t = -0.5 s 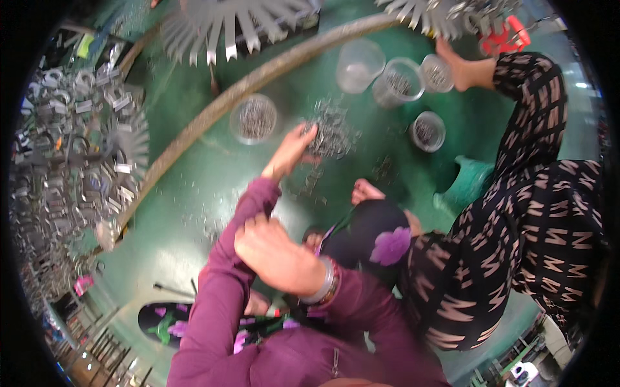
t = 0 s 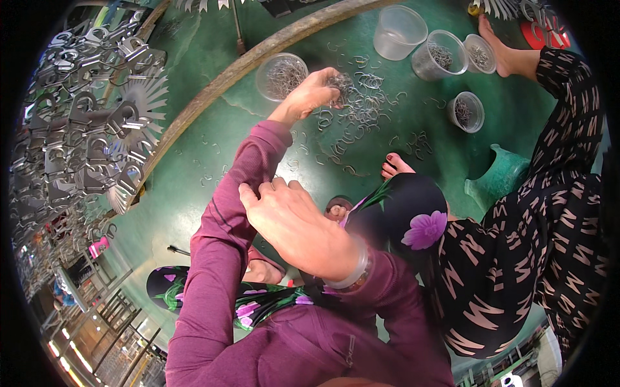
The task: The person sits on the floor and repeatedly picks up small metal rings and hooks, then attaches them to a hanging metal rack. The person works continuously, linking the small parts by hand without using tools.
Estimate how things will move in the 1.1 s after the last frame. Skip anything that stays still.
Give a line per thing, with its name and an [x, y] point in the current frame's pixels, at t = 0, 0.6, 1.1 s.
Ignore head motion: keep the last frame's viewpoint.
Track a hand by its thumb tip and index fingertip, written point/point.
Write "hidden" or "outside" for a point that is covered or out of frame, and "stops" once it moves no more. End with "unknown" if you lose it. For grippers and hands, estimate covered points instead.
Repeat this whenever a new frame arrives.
tangled bunch of small metal hooks: [347, 94] [347, 102] [290, 148]
left hand: [338, 98]/[343, 86] [333, 107]/[347, 91] [253, 292]/[254, 286]
right hand: [270, 218]/[258, 188] [274, 209]/[259, 186] [258, 199]/[249, 175]

